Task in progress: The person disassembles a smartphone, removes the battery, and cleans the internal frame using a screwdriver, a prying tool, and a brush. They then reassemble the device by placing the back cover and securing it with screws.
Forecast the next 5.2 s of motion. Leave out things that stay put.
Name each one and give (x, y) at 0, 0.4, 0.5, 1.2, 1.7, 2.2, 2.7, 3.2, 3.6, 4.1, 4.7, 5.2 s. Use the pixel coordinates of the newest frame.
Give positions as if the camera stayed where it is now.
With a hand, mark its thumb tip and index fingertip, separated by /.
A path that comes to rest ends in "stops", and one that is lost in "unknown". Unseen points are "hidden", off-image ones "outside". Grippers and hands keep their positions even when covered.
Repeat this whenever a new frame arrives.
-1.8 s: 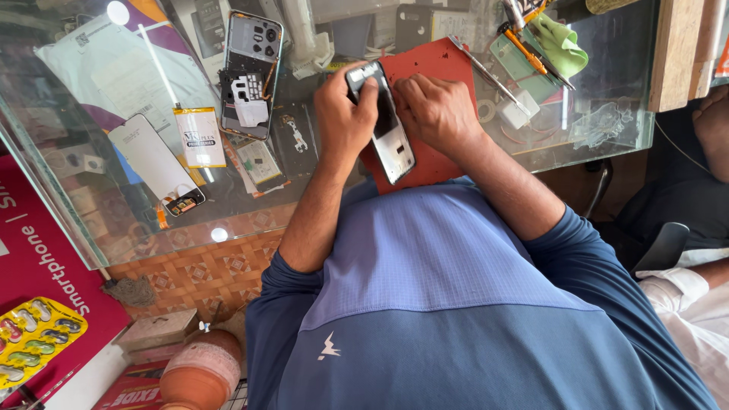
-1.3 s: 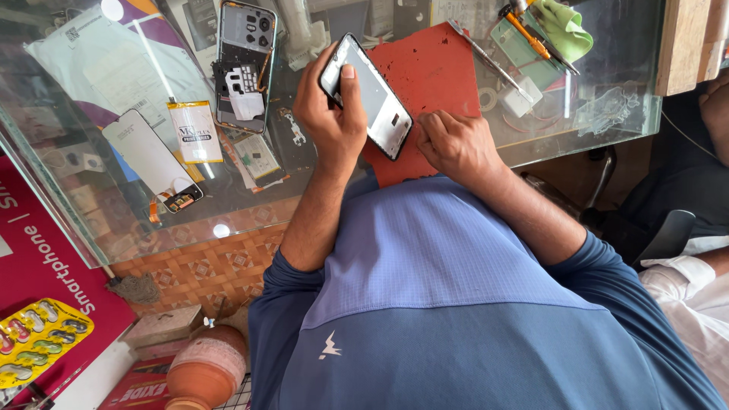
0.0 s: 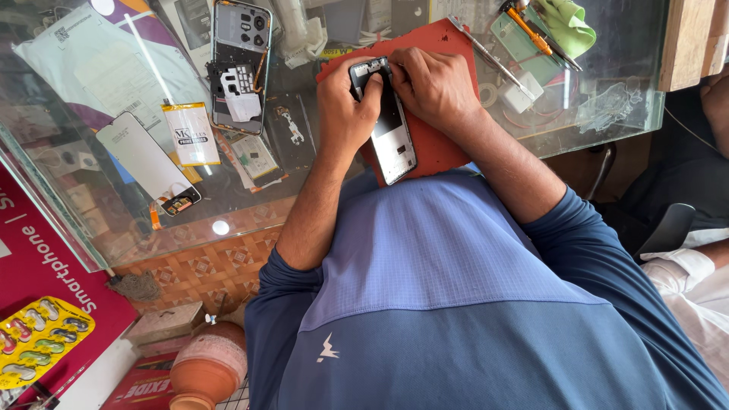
black and silver phone frame: (384, 122) (384, 120) (384, 119) (373, 94) (394, 102) (393, 104) (395, 99) (399, 101) (388, 116) (388, 116) (371, 83) (386, 102)
left hand: (376, 74)/(376, 62) (376, 74)/(375, 62) (376, 74)/(375, 62) (354, 62)/(348, 41) (374, 90)/(362, 64) (375, 96)/(358, 71) (378, 91)/(362, 66) (384, 93)/(368, 67) (385, 69)/(386, 55) (386, 69)/(386, 58) (354, 49)/(347, 28) (364, 92)/(350, 67)
right hand: (395, 68)/(398, 61) (391, 69)/(396, 62) (393, 68)/(397, 60) (417, 108)/(420, 102) (427, 148)/(434, 143) (436, 111)/(445, 109) (437, 112)/(444, 107) (426, 143)/(433, 138) (411, 65)/(419, 62) (403, 64)/(408, 58) (414, 98)/(419, 94) (425, 139)/(428, 132)

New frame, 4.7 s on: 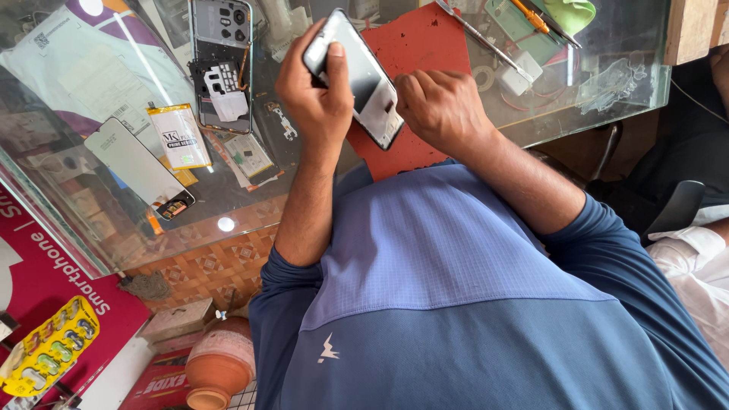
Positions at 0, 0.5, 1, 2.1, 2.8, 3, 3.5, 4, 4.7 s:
black and silver phone frame: (357, 80) (371, 100) (376, 103) (377, 101) (377, 118) (378, 118) (377, 116) (377, 119) (387, 115)
left hand: (335, 46)/(328, 24) (348, 91)/(331, 65) (357, 97)/(341, 75) (359, 97)/(340, 74) (369, 71)/(366, 57) (368, 71)/(365, 57) (367, 69)/(363, 58) (366, 73)/(361, 62) (374, 65)/(371, 54)
right hand: (403, 93)/(407, 89) (417, 134)/(420, 127) (422, 103)/(429, 100) (415, 140)/(419, 133) (595, 19)/outside (618, 7)/outside outside outside (403, 88)/(382, 49)

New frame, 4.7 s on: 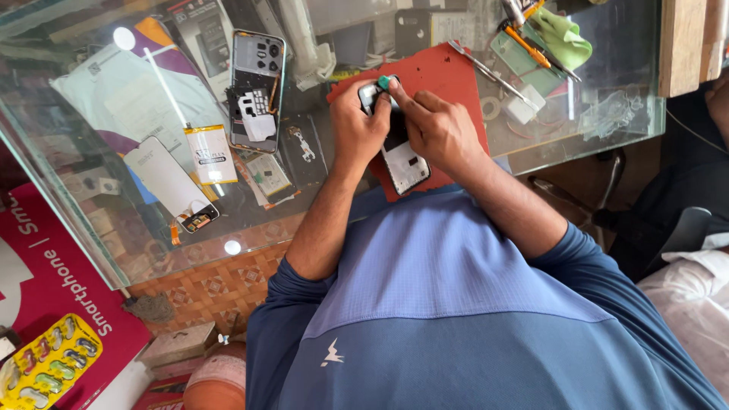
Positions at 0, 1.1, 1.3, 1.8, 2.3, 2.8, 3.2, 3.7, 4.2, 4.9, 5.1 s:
black and silver phone frame: (395, 137) (394, 136) (392, 133) (390, 130) (379, 113) (389, 123) (390, 140) (390, 140) (392, 140) (370, 111) (370, 100)
green toothbrush: (421, 115) (434, 120) (452, 156) (457, 185) (455, 173) (465, 148) (457, 156) (464, 180) (458, 157) (461, 139) (472, 145)
left hand: (385, 92)/(382, 83) (383, 92)/(381, 84) (380, 90)/(380, 84) (378, 88)/(378, 81) (361, 73)/(357, 62) (377, 121)/(341, 85) (384, 143)/(355, 112) (382, 141)/(358, 113) (385, 142)/(361, 115) (356, 99)/(341, 55) (357, 86)/(351, 41)
right hand: (410, 113)/(394, 78) (421, 119)/(404, 86) (440, 159)/(418, 126) (447, 180)/(426, 150) (451, 166)/(426, 133) (452, 150)/(452, 106) (452, 159)/(442, 115) (462, 183)/(443, 142) (452, 167)/(441, 120) (456, 151)/(435, 106) (470, 159)/(442, 116)

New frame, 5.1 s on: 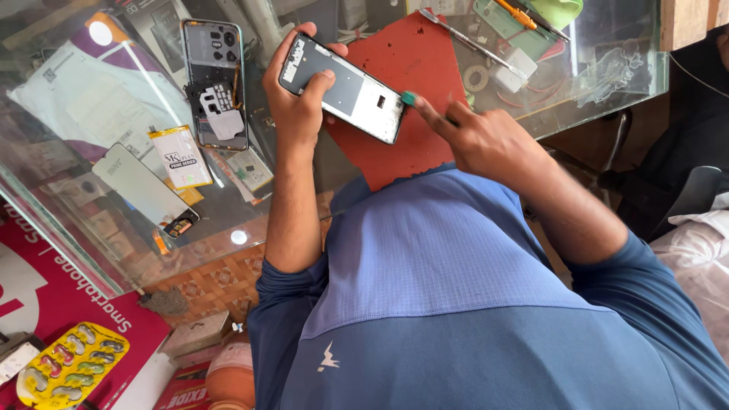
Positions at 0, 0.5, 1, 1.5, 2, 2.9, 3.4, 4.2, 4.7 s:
black and silver phone frame: (342, 89) (342, 83) (341, 83) (340, 86) (346, 95) (348, 87) (344, 87) (358, 119) (361, 122)
green toothbrush: (457, 126) (454, 110) (431, 119) (381, 83) (359, 67) (434, 108) (447, 133) (468, 59) (468, 59)
light green cloth: (557, 11) (557, 11) (557, 11) (557, 11) (557, 11) (557, 11) (557, 11) outside outside
left hand: (326, 74)/(312, 25) (325, 67)/(319, 20) (325, 65)/(318, 20) (326, 70)/(321, 20) (334, 74)/(326, 28) (330, 72)/(325, 21) (326, 70)/(320, 22) (351, 83)/(342, 62) (353, 82)/(349, 68)
right hand: (457, 140)/(420, 98) (459, 123)/(424, 82) (435, 123)/(398, 83) (390, 92)/(349, 45) (371, 73)/(325, 23) (436, 114)/(407, 70) (452, 142)/(418, 101) (518, 26)/(519, 12) (513, 28)/(510, 20)

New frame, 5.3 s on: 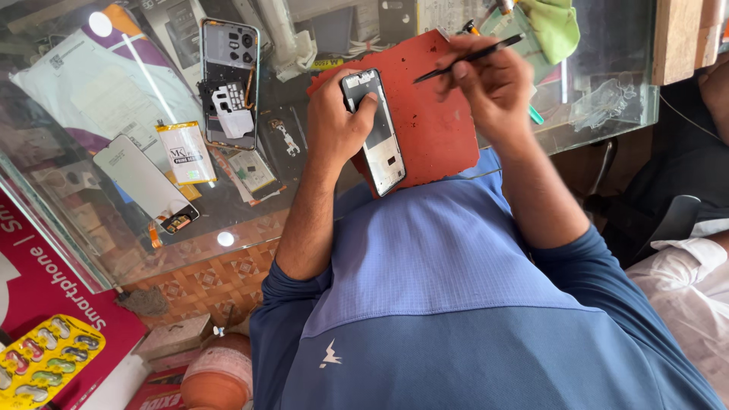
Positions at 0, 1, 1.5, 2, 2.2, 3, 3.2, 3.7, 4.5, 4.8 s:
thin black prying tool: (468, 58) (416, 80) (411, 78) (409, 80) (404, 73) (416, 62) (415, 64) (413, 66) (417, 89) (420, 106)
right hand: (456, 65)/(456, 40) (389, 78)/(398, 72) (391, 76)/(395, 71) (393, 78)/(392, 73) (394, 78)/(397, 75) (388, 68)/(396, 60) (388, 69)/(394, 61) (390, 68)/(395, 61) (397, 88)/(406, 87) (403, 107)/(409, 103)

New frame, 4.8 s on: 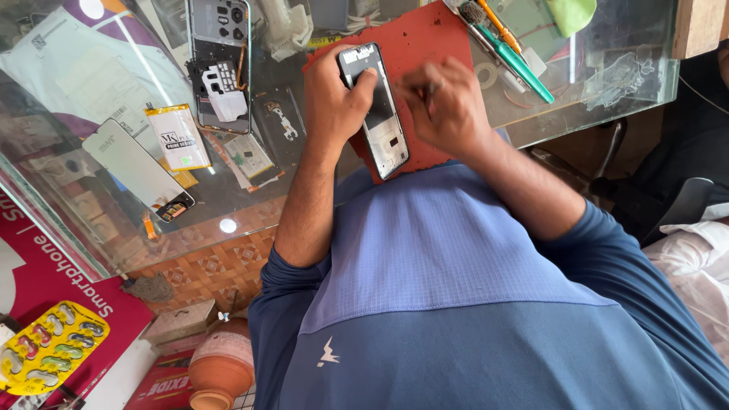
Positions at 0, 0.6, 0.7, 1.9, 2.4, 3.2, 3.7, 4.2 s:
black and silver phone frame: (375, 112) (364, 102) (363, 104) (355, 92) (355, 91) (355, 90) (356, 91) (338, 78)
thin black prying tool: (419, 89) (426, 154) (426, 155) (364, 19) (374, 7) (372, 14) (376, 12) (418, 78)
left hand: (369, 68)/(365, 53) (348, 82)/(338, 55) (347, 83)/(338, 55) (340, 51)/(334, 47) (340, 50)/(337, 47) (341, 50)/(339, 47) (340, 51)/(337, 47) (313, 63)/(298, 40)
right hand: (401, 90)/(408, 86) (408, 165)/(409, 159) (409, 164)/(410, 162) (344, 24)/(347, 25) (348, 17)/(351, 13) (347, 21)/(369, 37) (354, 17)/(360, 20) (401, 80)/(407, 82)

